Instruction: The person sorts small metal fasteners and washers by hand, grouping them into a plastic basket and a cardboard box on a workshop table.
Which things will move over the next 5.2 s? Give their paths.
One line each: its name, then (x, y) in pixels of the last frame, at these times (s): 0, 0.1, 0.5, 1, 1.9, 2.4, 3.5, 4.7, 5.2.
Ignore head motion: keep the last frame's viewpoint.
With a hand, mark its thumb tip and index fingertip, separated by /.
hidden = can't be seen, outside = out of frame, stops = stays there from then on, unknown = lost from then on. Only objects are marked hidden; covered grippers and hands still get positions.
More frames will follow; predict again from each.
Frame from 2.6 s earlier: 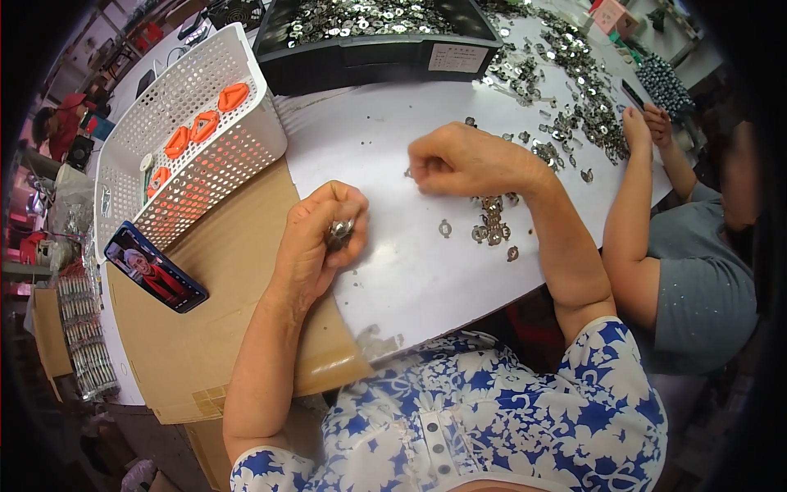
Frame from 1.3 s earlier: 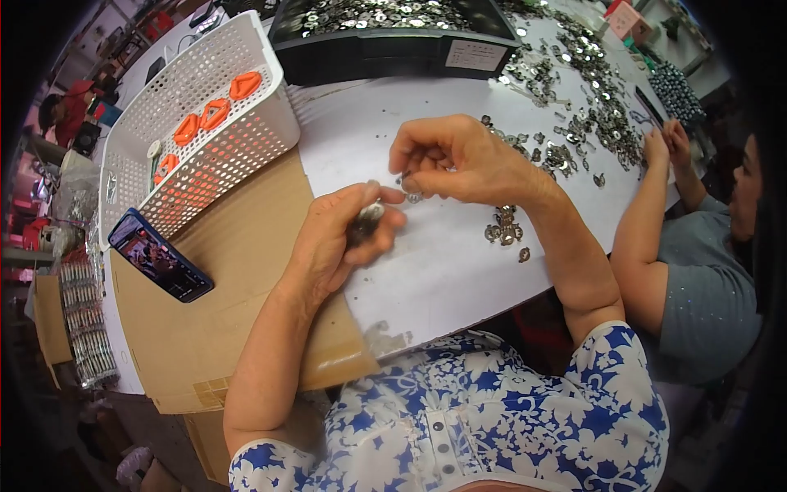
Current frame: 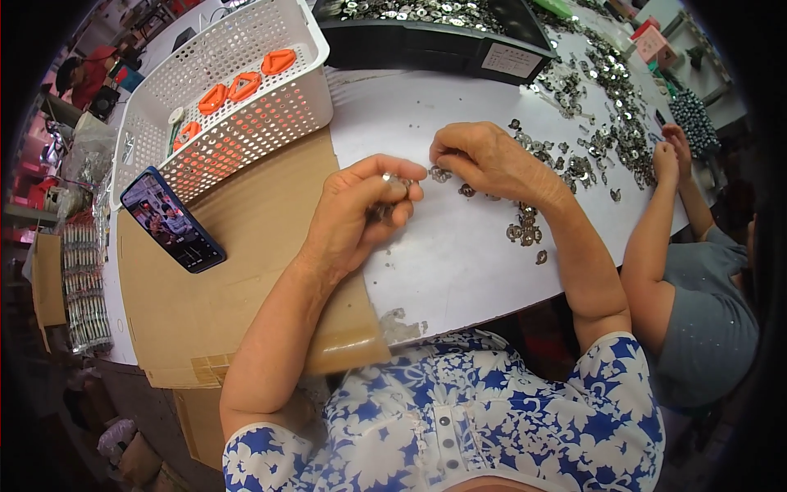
small metal washer: (439, 173) (436, 168) (441, 179) (410, 174) hidden hidden hidden hidden hidden
left hand: (399, 193)/(420, 178) (396, 180)/(416, 172) (392, 172)/(409, 175) (411, 180)/(410, 179) (395, 177)/(415, 163) (413, 179)/(417, 182) (411, 173)/(415, 181) (406, 176)/(419, 189) (411, 186)/(418, 185)
right hand: (447, 163)/(449, 161) (450, 169)/(455, 166) (449, 172)/(451, 170) (416, 171)/(412, 171) (429, 158)/(425, 152) (423, 165)/(417, 159) (440, 188)/(446, 184) (440, 175)/(434, 171) (473, 163)/(473, 149)

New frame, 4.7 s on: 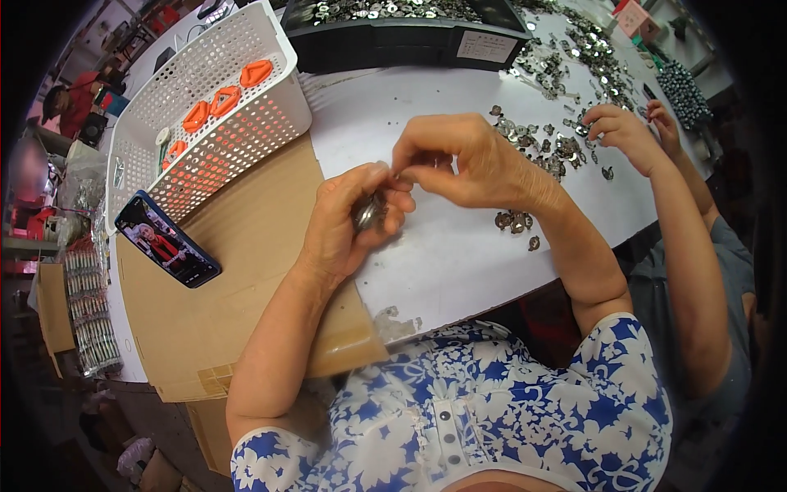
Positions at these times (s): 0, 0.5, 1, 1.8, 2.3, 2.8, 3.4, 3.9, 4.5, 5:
bunch of small metal washers: (366, 213) (369, 214) (360, 211) (363, 209) (355, 213) (347, 210) (346, 216) (341, 220) (351, 217) (343, 211)
small metal washer: hidden (441, 158) (430, 161) (419, 149) (380, 174) hidden hidden hidden hidden hidden
left hand: (383, 174)/(398, 186) (390, 184)/(397, 182) (372, 170)/(371, 185) (370, 171)/(386, 186) (370, 180)/(365, 187) (353, 176)/(348, 192) (347, 175)/(366, 169) (333, 184)/(341, 189) (365, 186)/(361, 192) (350, 175)/(349, 187)
right hand: (416, 170)/(410, 167) (453, 154)/(452, 140) (439, 166)/(444, 162) (423, 146)/(418, 146) (405, 178)/(397, 174) (405, 177)/(401, 172) (399, 203)/(395, 205) (372, 205)/(383, 194) (385, 164)/(386, 159) (446, 130)/(448, 140)

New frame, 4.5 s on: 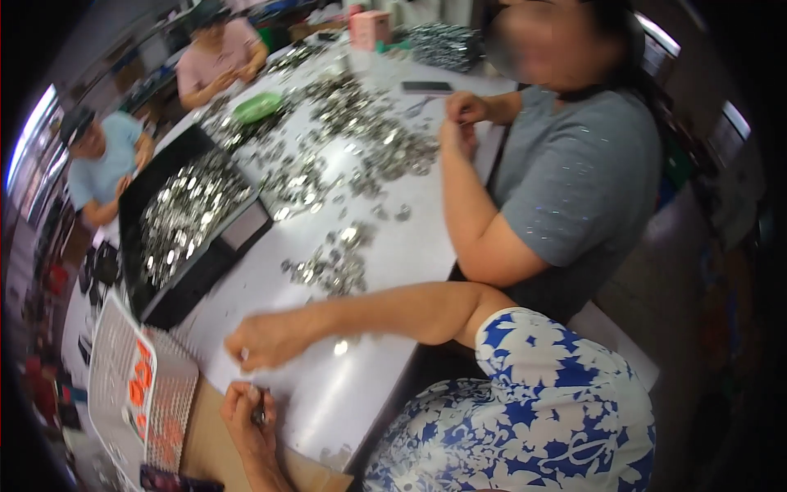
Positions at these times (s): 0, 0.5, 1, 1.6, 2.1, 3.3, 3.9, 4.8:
bunch of small metal washers: (258, 412) (249, 413) (255, 410) (264, 398) (265, 397) (258, 405) (263, 406) (252, 415)
left hand: (250, 388)/(252, 392) (235, 390)/(240, 397) (249, 385)/(252, 381) (252, 377)/(256, 375) (255, 375)/(259, 375) (241, 378)/(257, 379) (259, 379)/(263, 383) (242, 397)/(242, 397)
right hand: (248, 368)/(248, 361) (263, 315)/(272, 316) (286, 328)/(290, 318) (279, 328)/(287, 316) (286, 328)/(290, 319) (259, 366)/(253, 370) (317, 275)/(318, 258) (268, 297)/(271, 292)

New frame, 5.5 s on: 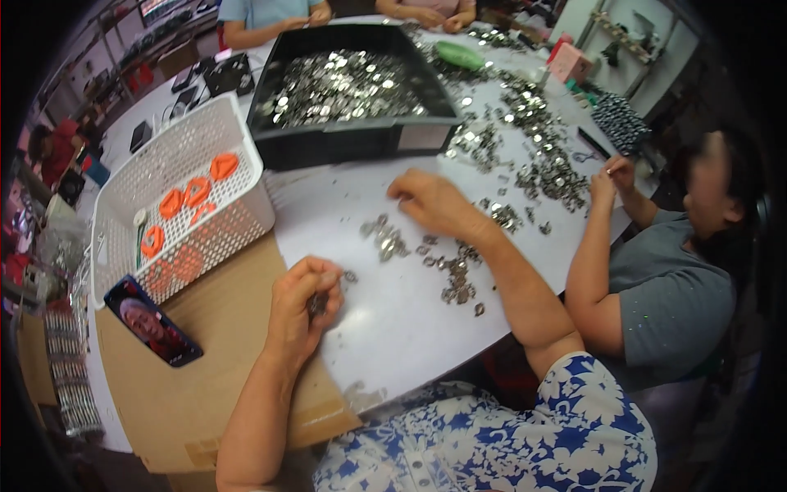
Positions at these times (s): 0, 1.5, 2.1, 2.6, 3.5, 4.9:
bunch of small metal washers: (317, 303) (324, 311) (301, 307) (291, 307) (291, 300) (287, 294)
left hand: (329, 273)/(335, 274) (340, 289)/(338, 290) (311, 275)/(311, 284) (299, 272)/(300, 273) (297, 269)/(301, 272) (297, 261)/(299, 259)
right hand: (406, 203)/(398, 196) (357, 279)/(355, 273) (345, 296)/(342, 283) (336, 311)/(334, 299) (367, 298)/(354, 293) (341, 299)/(342, 294)

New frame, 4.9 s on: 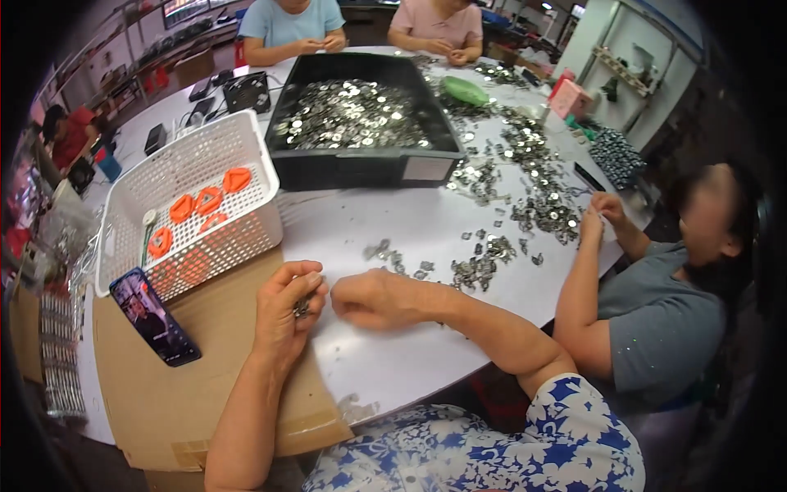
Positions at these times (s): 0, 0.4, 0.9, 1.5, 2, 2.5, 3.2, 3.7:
bunch of small metal washers: (301, 305) (327, 319) stops
left hand: (314, 275)/(315, 273) (346, 289)/(351, 288) (339, 290)/(336, 299) (329, 288)/(326, 296) (330, 296)/(327, 295) (335, 291)/(330, 296) (331, 273)/(332, 295) (337, 278)/(338, 296)
right hand: (351, 314)/(353, 310) (364, 285)/(367, 286) (377, 224)/(387, 208) (406, 238)/(408, 224) (388, 270)/(387, 259) (394, 254)/(396, 252) (404, 315)/(404, 307) (397, 329)/(390, 320)

